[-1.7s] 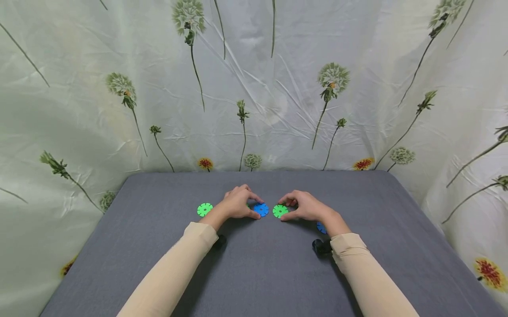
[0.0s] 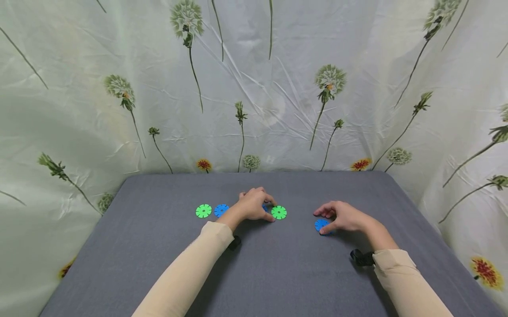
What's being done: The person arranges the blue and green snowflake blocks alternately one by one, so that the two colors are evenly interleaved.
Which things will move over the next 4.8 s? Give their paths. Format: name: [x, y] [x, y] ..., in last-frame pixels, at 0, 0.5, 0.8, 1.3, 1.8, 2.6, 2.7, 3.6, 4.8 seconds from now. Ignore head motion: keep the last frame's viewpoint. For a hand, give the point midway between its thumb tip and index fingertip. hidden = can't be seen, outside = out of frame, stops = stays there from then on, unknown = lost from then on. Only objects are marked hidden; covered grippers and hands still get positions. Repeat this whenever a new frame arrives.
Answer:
blue snowflake block: [323, 225] [323, 225] [322, 225] [324, 225] [325, 224] [326, 225] [325, 225] [318, 219] [302, 213]
right hand: [315, 227] [317, 229] [317, 229] [318, 229] [320, 228] [321, 229] [321, 229] [313, 222] [296, 216]

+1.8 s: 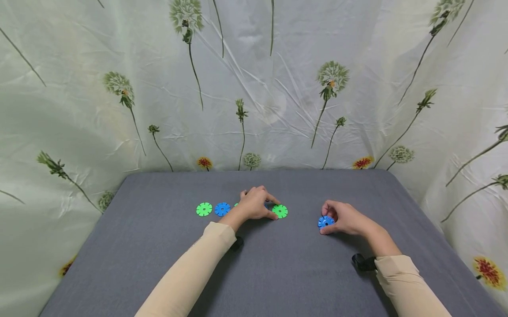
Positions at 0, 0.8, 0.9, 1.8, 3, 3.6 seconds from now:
blue snowflake block: [326, 223] [327, 224] [327, 223] [319, 218] [303, 211] [301, 210]
right hand: [321, 227] [322, 228] [323, 228] [314, 221] [297, 215] [296, 212]

